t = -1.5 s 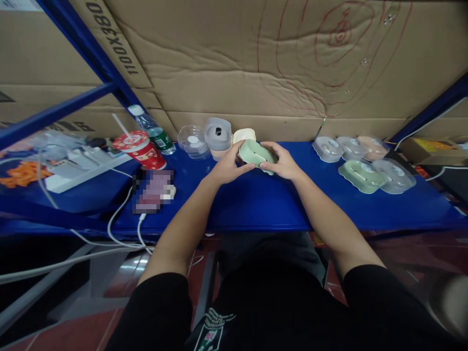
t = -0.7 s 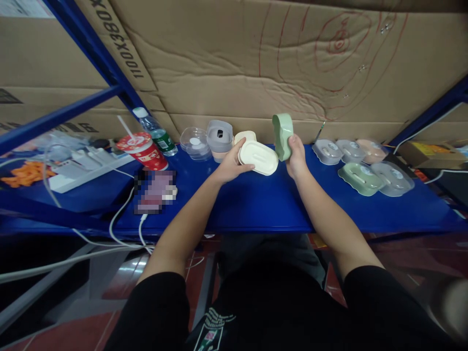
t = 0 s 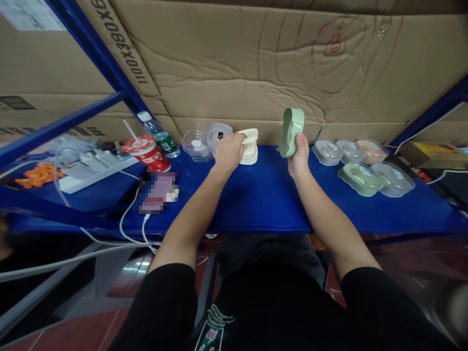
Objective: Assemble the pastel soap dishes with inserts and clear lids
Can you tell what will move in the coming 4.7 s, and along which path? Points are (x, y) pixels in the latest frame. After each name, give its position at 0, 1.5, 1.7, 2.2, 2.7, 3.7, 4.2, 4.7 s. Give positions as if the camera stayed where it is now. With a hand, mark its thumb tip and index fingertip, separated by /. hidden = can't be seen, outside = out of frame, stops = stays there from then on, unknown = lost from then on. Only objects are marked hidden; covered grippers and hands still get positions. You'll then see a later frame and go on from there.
green soap dish shell: (291, 132) (270, 133) (239, 119) (220, 129) stops
gray soap dish shell: (327, 154) (327, 154) (327, 154) (328, 154) (286, 160) (273, 172) (270, 169) (272, 164)
clear plastic lid: (328, 150) (328, 150) (328, 150) (326, 149) (286, 157) (171, 119) (195, 142) (195, 142)
left hand: (241, 145)/(246, 139) (263, 157)/(266, 154) (241, 144)/(244, 141) (227, 145)/(224, 139) (246, 147)/(242, 141) (201, 131)/(195, 123) (178, 134)/(176, 134) (269, 172)/(261, 151)
right hand: (301, 132)/(289, 125) (283, 136)/(264, 135) (279, 140)/(276, 130) (298, 157)/(309, 146) (283, 171)/(285, 151) (274, 162)/(275, 142) (270, 184)/(266, 161) (274, 174)/(270, 150)

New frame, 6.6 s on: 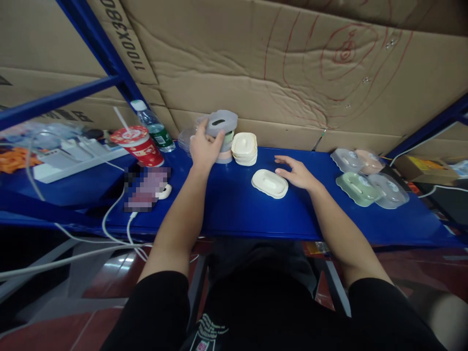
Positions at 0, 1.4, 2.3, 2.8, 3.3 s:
cream soap dish insert: (270, 183) (276, 151) (243, 139) stops
right hand: (275, 171)/(272, 157) (278, 164)/(280, 164) (252, 151)/(248, 145) (307, 161)/(320, 154) (317, 161)/(331, 154)

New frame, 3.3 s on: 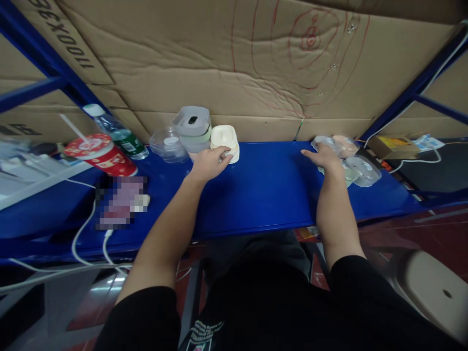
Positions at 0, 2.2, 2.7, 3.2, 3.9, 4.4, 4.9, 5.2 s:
green soap dish shell: (350, 175) (248, 176) (250, 172) (251, 165) (248, 154) (246, 143) (197, 121) (164, 105)
clear plastic lid: (350, 171) (160, 137) (166, 139) stops
cream soap dish insert: hidden (250, 175) (251, 171) (251, 166) (252, 158) (253, 152) (250, 177) (249, 180)
left hand: (229, 157)/(229, 151) (163, 129)/(153, 130) (205, 140)/(199, 133) (248, 180)/(246, 157) (246, 167)/(240, 150) (236, 148)/(236, 146) unknown
right hand: (298, 151)/(311, 143) (251, 176)/(249, 157) (252, 186)/(248, 157) (254, 178)/(250, 150) (258, 169)/(260, 135) (269, 148)/(271, 149) (259, 158)/(267, 160) (258, 161)/(264, 163)

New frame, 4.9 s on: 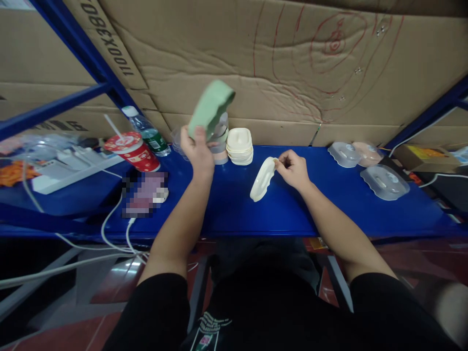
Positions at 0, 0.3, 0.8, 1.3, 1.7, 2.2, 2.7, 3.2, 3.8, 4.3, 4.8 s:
green soap dish shell: (218, 124) (188, 108) (195, 102) (187, 87) (204, 104) (211, 116) (213, 118) stops
cream soap dish insert: (263, 179) (261, 182) (261, 182) (261, 183) (260, 182) (260, 181) (260, 173) (275, 152) (243, 133) (240, 139) (240, 139)
gray soap dish shell: (344, 156) (344, 156) (344, 156) (344, 156) (344, 156) (344, 156) (344, 156) (344, 156) (344, 156) (344, 156) (319, 153)
clear plastic lid: (344, 153) (344, 153) (344, 153) (344, 153) (344, 153) (344, 153) (344, 153) (344, 153) (344, 153) (344, 153) (320, 150)
right hand: (273, 161)/(280, 163) (272, 164)/(277, 166) (271, 164)/(276, 167) (271, 165)/(276, 167) (271, 165)/(275, 167) (272, 165)/(275, 166) (277, 162)/(277, 161) (294, 154)/(293, 150) (275, 159)/(274, 154) (302, 148)/(305, 141) (311, 157)/(321, 148)

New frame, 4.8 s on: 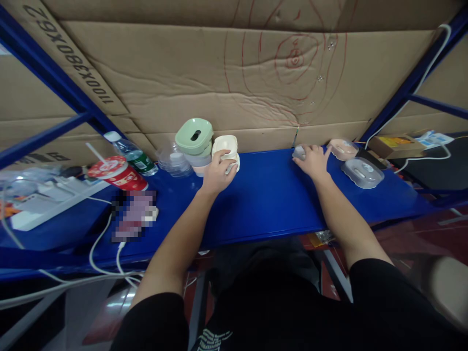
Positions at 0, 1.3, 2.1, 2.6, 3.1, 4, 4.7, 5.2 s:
gray soap dish shell: (301, 154) (258, 184) (258, 183) (258, 177) (263, 171) (193, 128) (190, 124) (191, 124)
clear plastic lid: (301, 151) (120, 135) (167, 159) stops
left hand: (235, 165)/(235, 163) (138, 159)/(128, 148) (156, 150)/(150, 148) (251, 180)/(247, 165) (243, 173)/(245, 164) (209, 146)/(195, 135) (203, 137)/(183, 121) (203, 137)/(176, 119)
right hand: (295, 158)/(303, 149) (264, 179)/(258, 167) (267, 198)/(258, 172) (266, 184)/(261, 169) (287, 155)/(266, 165) (271, 201)/(258, 180) (272, 197)/(260, 183) (271, 195)/(264, 187)

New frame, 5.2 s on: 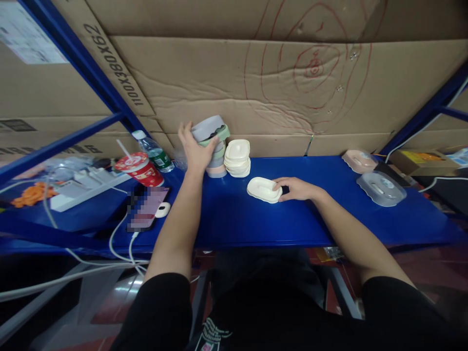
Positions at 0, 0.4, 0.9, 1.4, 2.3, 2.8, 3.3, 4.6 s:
cream soap dish insert: (264, 190) (263, 188) (263, 188) (263, 188) (270, 172) (252, 137) (236, 145) (237, 147)
gray soap dish with clear lid: (381, 188) (381, 188) (381, 188) (381, 188) (381, 188) (381, 188) (381, 188) (270, 184)
left hand: (217, 140)/(194, 122) (216, 139)/(199, 128) (223, 135)/(197, 118) (219, 140)/(197, 122) (215, 150)/(201, 140) (240, 164)/(238, 164) (241, 170)/(239, 172) (260, 199)/(258, 173)
right hand: (278, 202)/(272, 193) (277, 200)/(275, 194) (276, 200)/(275, 194) (276, 200)/(275, 194) (278, 185)/(279, 180) (254, 154)/(257, 149) (236, 156)/(241, 151) (270, 198)/(265, 177)

